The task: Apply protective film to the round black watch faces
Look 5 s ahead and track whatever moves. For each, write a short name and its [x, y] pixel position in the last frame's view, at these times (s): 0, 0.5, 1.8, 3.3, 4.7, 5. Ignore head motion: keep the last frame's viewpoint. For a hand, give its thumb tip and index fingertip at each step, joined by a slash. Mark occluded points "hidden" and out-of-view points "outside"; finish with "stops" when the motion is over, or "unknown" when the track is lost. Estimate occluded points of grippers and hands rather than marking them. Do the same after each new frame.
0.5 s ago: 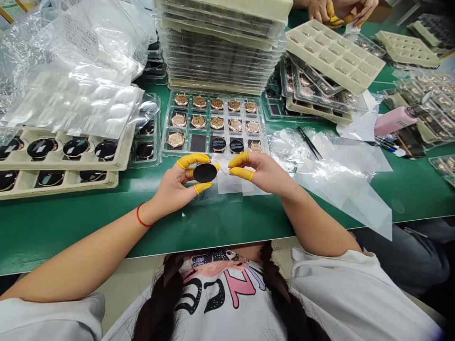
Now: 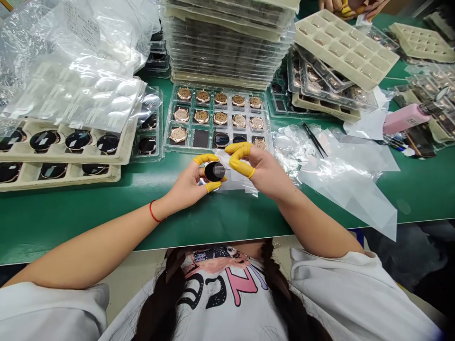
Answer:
round black-faced watch with rose-gold case: [215, 171] [216, 175] [216, 174] [217, 176] [218, 176] [214, 127]
left hand: [223, 184]/[216, 162] [224, 188]/[220, 165] [224, 186]/[220, 164] [226, 191]/[224, 167] [225, 189]/[221, 165] [223, 187]/[220, 161]
right hand: [228, 163]/[233, 166] [218, 168]/[225, 172] [228, 165]/[230, 164] [230, 164]/[232, 167] [234, 168]/[229, 158] [214, 131]/[211, 125]

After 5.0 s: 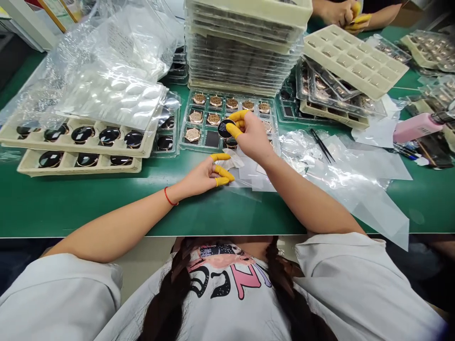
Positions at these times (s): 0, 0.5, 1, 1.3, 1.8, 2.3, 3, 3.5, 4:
round black-faced watch with rose-gold case: [226, 129] [219, 134] [212, 139] stops
round black-faced watch with rose-gold case: [192, 135] [191, 135] [219, 167] [225, 172] [225, 174] [222, 171] [222, 170] [217, 161] [216, 160]
small white wiping cloth: [237, 161] [237, 161] [237, 161] [237, 161] [237, 161] [225, 159] [225, 151] [230, 146] [230, 146]
nearly empty clear film backing sheet: [245, 191] [245, 191] [245, 191] [245, 191] [245, 191] [245, 191] [245, 191] [245, 191] [236, 183]
left hand: [233, 183]/[230, 160] [231, 182]/[230, 170] [229, 177]/[229, 159] [233, 185]/[230, 158] [230, 185]/[228, 165] [230, 183]/[225, 163] [229, 181]/[224, 164] [228, 173]/[218, 154] [227, 171]/[215, 152]
right hand: [225, 133]/[223, 127] [194, 133]/[190, 133] [231, 169]/[222, 170] [227, 172]/[224, 167] [277, 142]/[279, 140] [229, 169]/[228, 170] [223, 167]/[220, 168] [241, 155]/[237, 151] [229, 169]/[230, 169]

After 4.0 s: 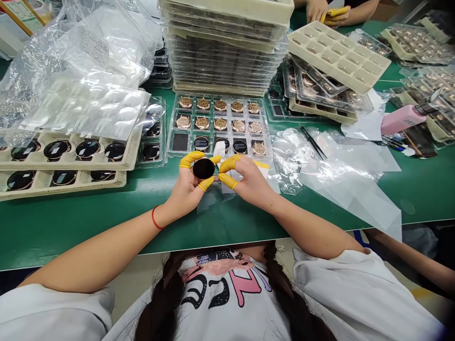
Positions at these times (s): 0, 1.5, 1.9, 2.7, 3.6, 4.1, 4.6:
round black-faced watch with rose-gold case: [204, 169] [217, 178] [217, 178] [217, 179] [218, 177] stops
small white and yellow squeegee card: [262, 168] [262, 168] [262, 168] [262, 168] [258, 167] [224, 180] [224, 165]
left hand: [217, 179]/[204, 159] [224, 188]/[220, 168] [226, 190]/[220, 168] [226, 190]/[220, 168] [227, 190]/[221, 168] [226, 193]/[224, 170] [227, 194]/[225, 173]
right hand: [220, 175]/[221, 175] [218, 172]/[224, 172] [218, 171]/[224, 173] [217, 171]/[225, 172] [260, 175]/[268, 169] [230, 184]/[228, 181] [229, 170]/[226, 168]

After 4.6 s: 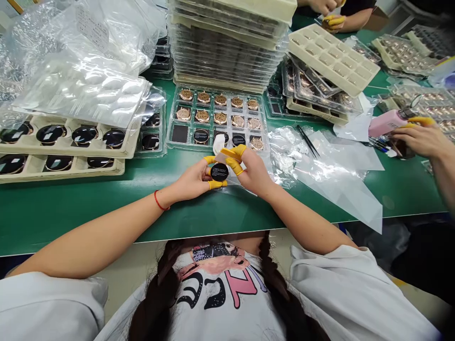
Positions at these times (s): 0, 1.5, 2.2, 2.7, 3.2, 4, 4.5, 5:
round black-faced watch with rose-gold case: [220, 171] [219, 172] [217, 171] [221, 169] [216, 167] [180, 132] stops
round black-faced watch with rose-gold case: [183, 114] [183, 114] [183, 114] [183, 114] [183, 114] [181, 112] [205, 153] [213, 163]
small white and yellow squeegee card: [225, 155] [219, 179] [220, 159] [267, 165] stops
left hand: [226, 184]/[224, 164] [224, 187]/[223, 165] [225, 186]/[220, 164] [226, 186]/[224, 161] [226, 184]/[222, 156] [214, 171]/[217, 154] [213, 157]/[213, 141] [224, 177]/[222, 149]
right hand: [229, 161]/[226, 159] [229, 185]/[222, 184] [231, 164]/[222, 163] [264, 159]/[267, 155] unknown

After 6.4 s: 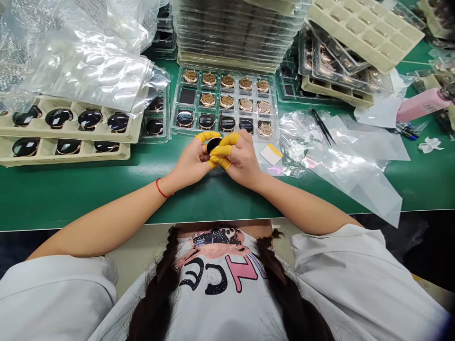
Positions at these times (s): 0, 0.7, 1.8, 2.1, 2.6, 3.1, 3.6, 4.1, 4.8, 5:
round black-faced watch with rose-gold case: [214, 147] [211, 141] [201, 129] [211, 141] [221, 141] [218, 141] [223, 143] [206, 140] [207, 143] [215, 155]
small white wiping cloth: [222, 152] [233, 136] [228, 138] stops
nearly empty clear film backing sheet: hidden hidden [255, 153] [369, 136] [373, 166] [361, 162] hidden hidden hidden hidden
clear sheet of printed protective films: hidden hidden hidden hidden hidden hidden hidden [102, 70] [90, 72] [187, 12]
left hand: [227, 164]/[219, 139] [225, 156]/[212, 130] [215, 149]/[198, 118] [220, 157]/[209, 129] [230, 159]/[212, 127] [229, 150]/[213, 130] [233, 156]/[220, 137] [220, 151]/[211, 134] [222, 155]/[213, 137] [221, 163]/[218, 142]
right hand: [214, 152]/[211, 154] [231, 127]/[231, 123] [248, 132]/[246, 130] [398, 106]/[403, 104] [400, 168]/[408, 169] [403, 156]/[425, 147] [239, 88]/[233, 82] [149, 89]/[146, 101] [139, 86]/[150, 102] [211, 21]/[215, 31]

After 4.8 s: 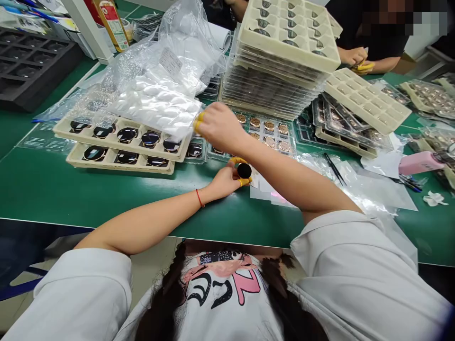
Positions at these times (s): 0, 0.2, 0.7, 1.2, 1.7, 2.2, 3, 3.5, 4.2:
round black-faced watch with rose-gold case: [244, 170] [253, 182] [224, 139] [248, 159] [246, 157] [242, 155] [238, 155] [252, 176] [255, 179]
clear sheet of printed protective films: [173, 110] [255, 88] [257, 136] [275, 178] [267, 195] [259, 197] [251, 196] [255, 216] [260, 218]
left hand: [252, 182]/[245, 166] [254, 189]/[254, 171] [239, 150]/[218, 130] [261, 173]/[244, 148] [258, 172]/[246, 146] [250, 165]/[244, 152] [247, 165]/[241, 154] [256, 190]/[251, 165] [259, 193]/[256, 171]
right hand: [202, 122]/[203, 133] [270, 95]/[269, 98] [286, 169]/[283, 167] [298, 162]/[298, 140] [290, 169]/[287, 156] [283, 169]/[285, 162] [273, 169]/[279, 164] [268, 167]/[267, 171] [260, 173]/[261, 175]

